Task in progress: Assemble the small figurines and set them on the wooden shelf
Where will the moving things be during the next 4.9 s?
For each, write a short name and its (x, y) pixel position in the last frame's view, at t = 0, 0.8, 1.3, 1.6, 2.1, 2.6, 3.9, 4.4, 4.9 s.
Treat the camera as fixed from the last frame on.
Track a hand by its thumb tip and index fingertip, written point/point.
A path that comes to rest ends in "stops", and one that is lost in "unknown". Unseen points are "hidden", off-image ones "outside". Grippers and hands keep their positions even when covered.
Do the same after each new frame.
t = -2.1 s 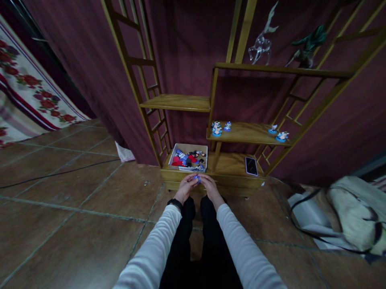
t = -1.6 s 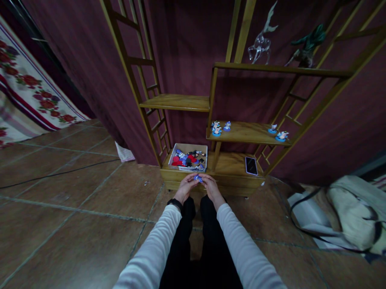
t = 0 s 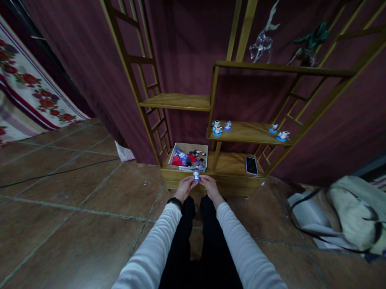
left hand: (195, 177)/(195, 178) (199, 182)/(196, 177) (200, 183)/(195, 178) (200, 185)/(197, 178) (200, 184)/(197, 177) stops

